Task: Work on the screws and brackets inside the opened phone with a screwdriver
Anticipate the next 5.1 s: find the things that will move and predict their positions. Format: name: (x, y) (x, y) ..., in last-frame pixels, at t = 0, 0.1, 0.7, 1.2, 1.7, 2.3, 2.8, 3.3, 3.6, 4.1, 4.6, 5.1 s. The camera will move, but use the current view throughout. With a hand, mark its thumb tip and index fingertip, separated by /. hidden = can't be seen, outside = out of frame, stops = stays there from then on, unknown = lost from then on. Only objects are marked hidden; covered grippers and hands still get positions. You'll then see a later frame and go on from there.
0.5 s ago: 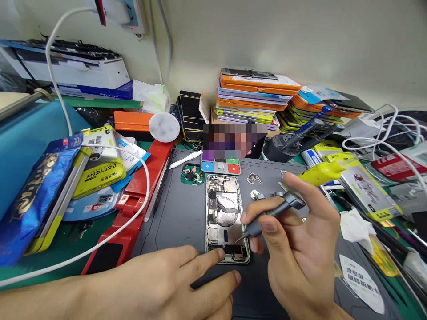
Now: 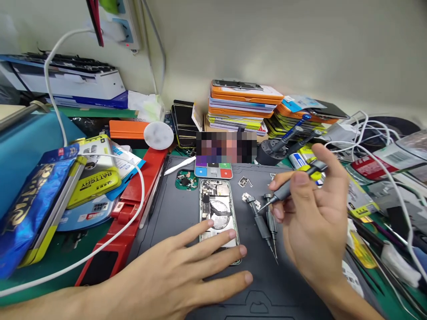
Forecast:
gray precision screwdriver: (291, 187) (285, 188) (264, 215) (259, 223) (275, 213) (249, 229) (238, 227) (226, 230) (229, 230) (244, 240) (245, 222) (238, 223)
opened phone: (218, 220) (218, 219) (197, 215) (199, 218) (199, 227) (200, 230) (193, 227) stops
left hand: (219, 299)/(253, 276) (219, 292)/(255, 274) (209, 247)/(221, 230) (197, 231)/(212, 210) (190, 240)/(204, 231) (203, 246)/(207, 232) (215, 263)/(216, 248) (215, 261)/(216, 252) (212, 247)/(208, 249) (208, 238)/(208, 246) (215, 271)/(213, 269) (215, 277)/(212, 273)
right hand: (296, 170)/(313, 144) (292, 171)/(303, 147) (243, 216)/(271, 178) (245, 222)/(254, 197) (265, 212)/(280, 183) (240, 231)/(248, 206) (232, 228)/(234, 205) (236, 235)/(218, 213) (237, 241)/(224, 207) (241, 241)/(251, 210) (240, 228)/(241, 201) (234, 229)/(232, 203)

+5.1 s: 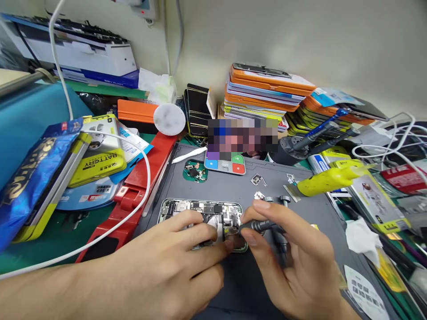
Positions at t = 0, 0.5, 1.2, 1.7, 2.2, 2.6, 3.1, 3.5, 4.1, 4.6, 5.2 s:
gray precision screwdriver: (259, 227) (254, 230) (252, 230) (256, 234) (257, 238) (258, 232) (297, 217) (293, 220) (284, 217) (285, 216) (281, 219)
opened phone: (203, 225) (203, 225) (204, 225) (206, 227) (207, 228) (209, 228) (213, 231) (213, 229) (213, 229) (208, 228) (209, 227)
left hand: (226, 285)/(219, 277) (229, 275)/(224, 272) (229, 270)/(227, 270) (228, 264)/(215, 278) (214, 245)/(204, 267) (221, 226)/(212, 248) (228, 234)/(230, 240) (227, 234)/(231, 239) (229, 237)/(234, 244) (230, 240)/(237, 244) (226, 242)/(242, 249)
right hand: (250, 232)/(257, 204) (253, 242)/(255, 205) (266, 247)/(253, 203) (265, 233)/(255, 200) (255, 236)/(251, 211) (250, 230)/(254, 201) (305, 220)/(339, 178) (300, 223)/(327, 177) (294, 217)/(314, 178) (297, 218)/(313, 179) (291, 220)/(310, 180)

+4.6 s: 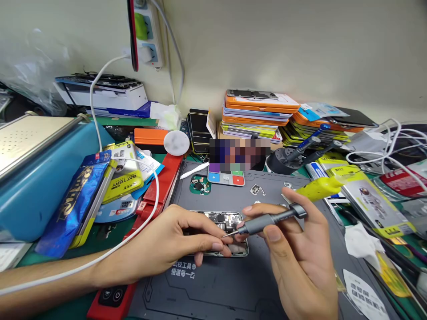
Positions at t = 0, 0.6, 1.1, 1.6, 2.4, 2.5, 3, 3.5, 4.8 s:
gray precision screwdriver: (268, 221) (265, 224) (262, 223) (260, 220) (253, 229) (251, 230) (245, 232) (246, 230) (238, 241)
left hand: (228, 243)/(235, 247) (225, 244)/(238, 250) (226, 248)/(237, 251) (229, 253)/(238, 256) (223, 274)/(229, 253) (222, 273)/(229, 253) (226, 277)/(234, 249) (222, 274)/(231, 249) (223, 276)/(225, 265)
right hand: (277, 223)/(287, 191) (273, 224)/(284, 193) (269, 222)/(277, 191) (272, 211)/(271, 181) (247, 239)/(254, 208) (247, 240)/(252, 210) (246, 242)/(247, 214) (244, 238)/(246, 206) (253, 251)/(231, 226)

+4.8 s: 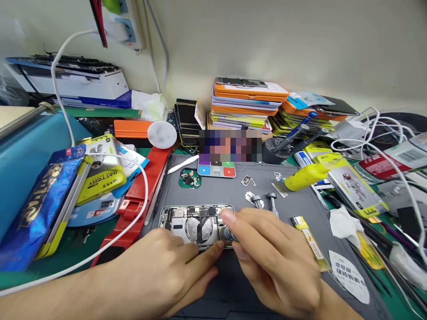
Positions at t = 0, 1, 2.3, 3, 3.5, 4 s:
left hand: (214, 269)/(217, 258) (214, 269)/(212, 266) (213, 271)/(212, 265) (216, 269)/(214, 264) (214, 273)/(216, 263) (213, 273)/(213, 266)
right hand: (244, 242)/(221, 218) (232, 238)/(217, 220) (229, 235)/(218, 217) stops

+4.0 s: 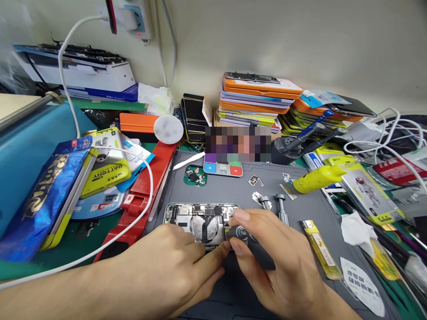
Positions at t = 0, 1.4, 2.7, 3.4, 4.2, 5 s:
gray precision screwdriver: (240, 233) (240, 232) (239, 230) (242, 232) (246, 230) (247, 227)
left hand: (219, 276)/(219, 268) (220, 272)/(225, 255) (220, 272)/(225, 256) (220, 272)/(229, 248) (219, 272)/(230, 243) (229, 283)/(220, 273)
right hand: (241, 235)/(229, 215) (242, 233)/(231, 210) (237, 232)/(232, 210) (251, 235)/(233, 210) (257, 234)/(240, 205) (241, 228)/(241, 203)

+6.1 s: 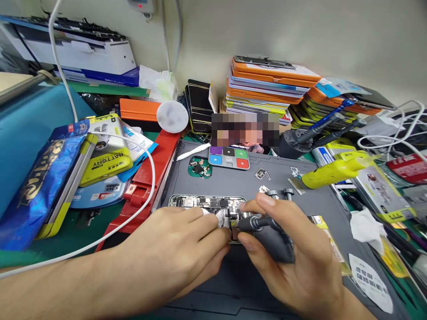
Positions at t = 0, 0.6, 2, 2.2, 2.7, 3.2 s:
gray precision screwdriver: (255, 222) (303, 223) (267, 217) (265, 219) (263, 222) (288, 218)
left hand: (228, 245)/(221, 246) (231, 247)/(223, 246) (236, 267)/(220, 267) (238, 268)/(220, 269) (240, 267)/(215, 273) (219, 262)/(219, 259)
right hand: (248, 227)/(250, 194) (277, 228)/(305, 196) (260, 227)/(267, 195) (255, 228)/(263, 197) (250, 235)/(265, 192) (262, 220)/(297, 188)

